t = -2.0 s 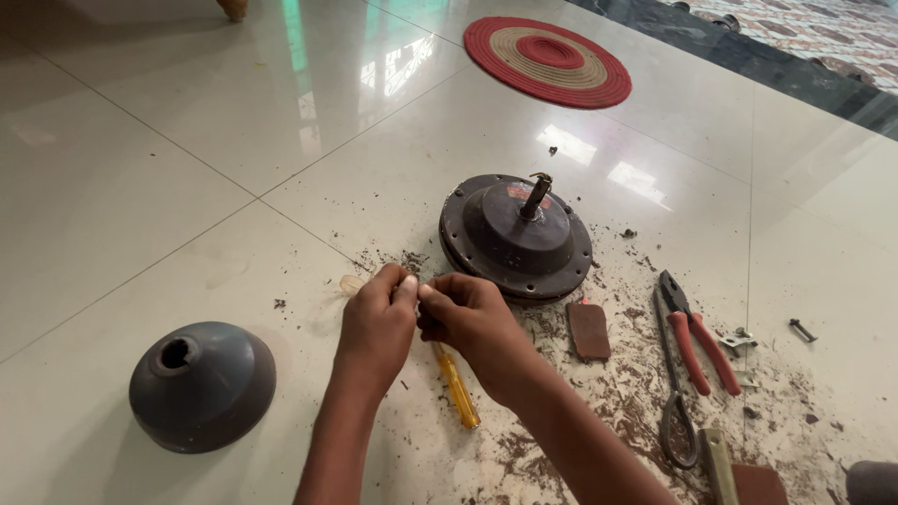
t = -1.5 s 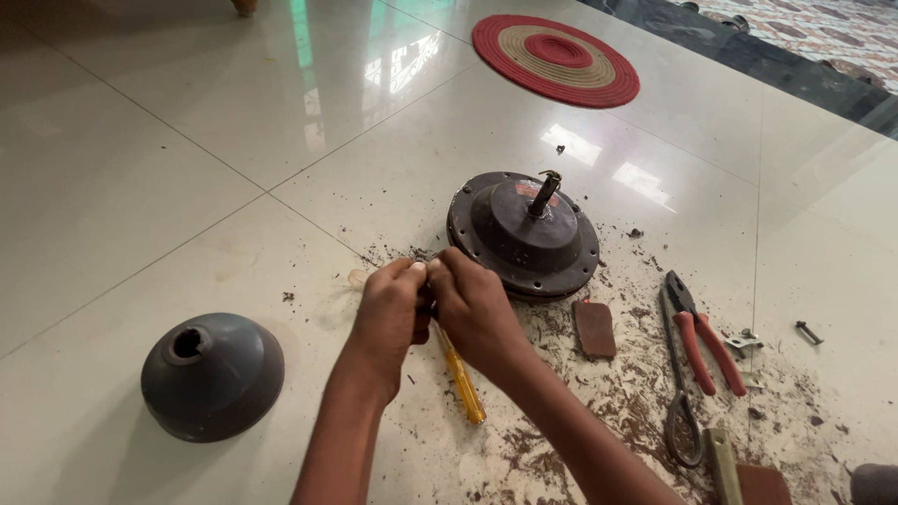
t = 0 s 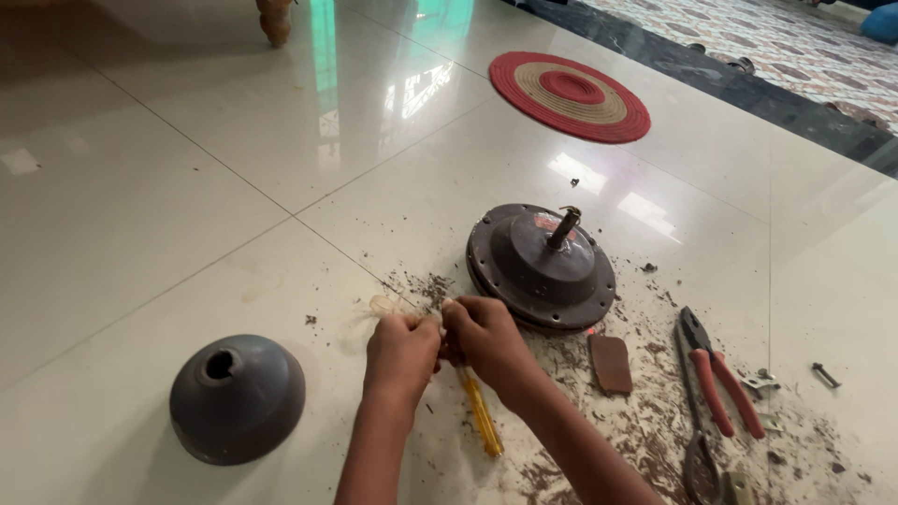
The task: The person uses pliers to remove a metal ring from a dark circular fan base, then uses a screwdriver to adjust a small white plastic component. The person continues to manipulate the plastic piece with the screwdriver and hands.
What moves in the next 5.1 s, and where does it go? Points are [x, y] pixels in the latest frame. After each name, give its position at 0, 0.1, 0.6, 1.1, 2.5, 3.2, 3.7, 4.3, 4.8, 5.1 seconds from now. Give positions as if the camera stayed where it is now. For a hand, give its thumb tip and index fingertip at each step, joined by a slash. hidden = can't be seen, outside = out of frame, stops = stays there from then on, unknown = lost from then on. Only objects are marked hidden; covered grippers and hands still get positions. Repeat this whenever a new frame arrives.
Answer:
yellow-handled screwdriver: [476, 404] [476, 404] [476, 404] [476, 404] [447, 366] [423, 361] [422, 364] [432, 365] [438, 364] [443, 364]
small white plastic connector: [441, 320] hidden hidden hidden [378, 329] [377, 319] [381, 330] [388, 332] [393, 335] [400, 333]
left hand: [435, 326]/[442, 352] [433, 348]/[430, 364] [441, 389]/[441, 396] [438, 396]/[438, 391] [368, 305]/[376, 323] [363, 307]/[383, 296] [379, 304]/[387, 308] [388, 303]/[395, 308] [396, 305]/[397, 310] [395, 306]/[414, 319]
right hand: [445, 304]/[441, 333] [437, 293]/[437, 309] [412, 277]/[409, 269] [393, 276]/[384, 267] [437, 358]/[430, 361] [430, 369]/[409, 369] [427, 374]/[408, 373] [438, 372]/[419, 373] [446, 375]/[427, 372] [447, 370]/[428, 367]

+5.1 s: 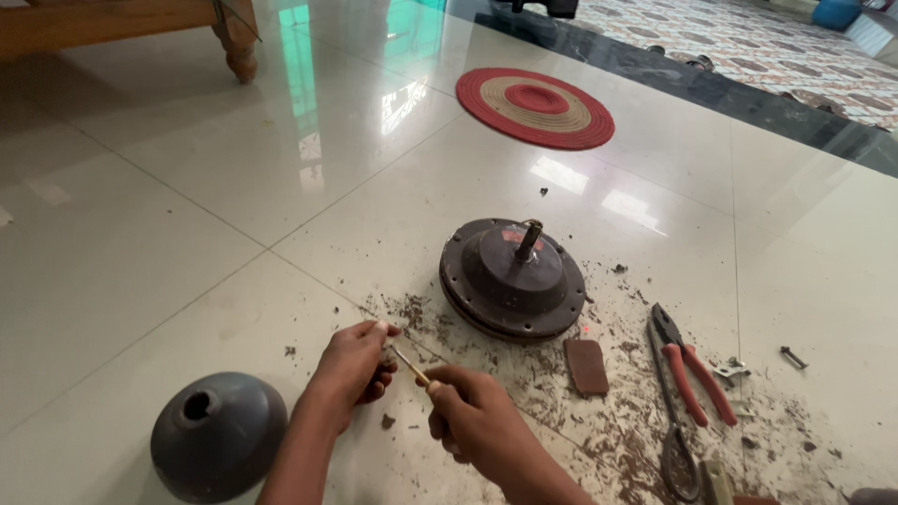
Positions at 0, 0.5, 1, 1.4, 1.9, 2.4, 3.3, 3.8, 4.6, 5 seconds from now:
yellow-handled screwdriver: [425, 382] [420, 381] [421, 380] [422, 380] [425, 379] [437, 387] [426, 364] [434, 374] [420, 393] [418, 363]
left hand: [380, 327]/[400, 338] [388, 333]/[366, 353] [388, 326]/[386, 350] [389, 326]/[390, 349] [390, 329]/[394, 350] [400, 341]/[403, 357] [402, 337]/[405, 355] [389, 328]/[394, 345] [383, 327]/[383, 341] [393, 331]/[390, 349]
right hand: [434, 386]/[416, 385] [431, 386]/[414, 386] [431, 387]/[413, 382] [433, 385]/[414, 383] [435, 385]/[418, 385] [445, 380]/[428, 391] [447, 390]/[430, 367] [440, 365]/[428, 389] [416, 389]/[408, 372] [425, 365]/[436, 387]

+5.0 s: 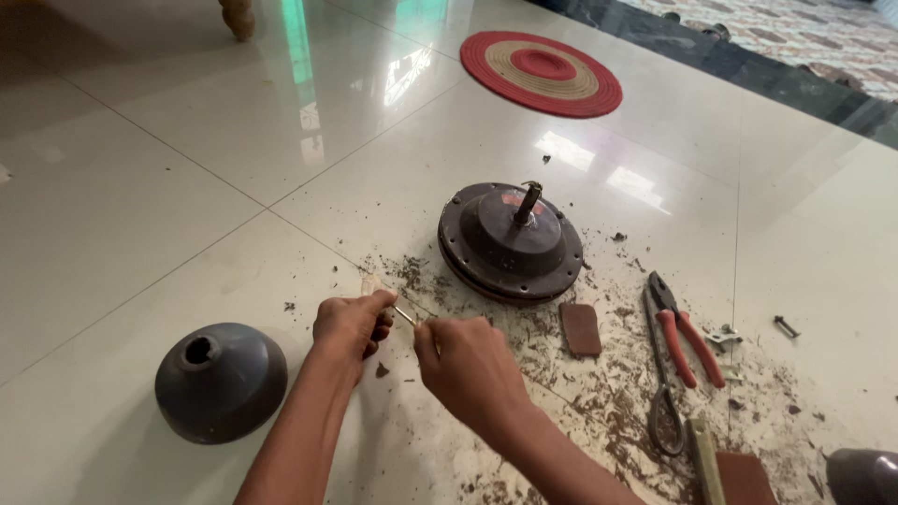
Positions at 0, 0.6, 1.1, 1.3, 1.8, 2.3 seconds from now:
yellow-handled screwdriver: [415, 325] [434, 339] [432, 337] [430, 333] [415, 332] [423, 335]
right hand: [423, 328]/[433, 350] [449, 338]/[443, 334] [434, 327]/[434, 327] [440, 337]/[441, 331] [414, 330]/[426, 353] [421, 341]/[427, 330]

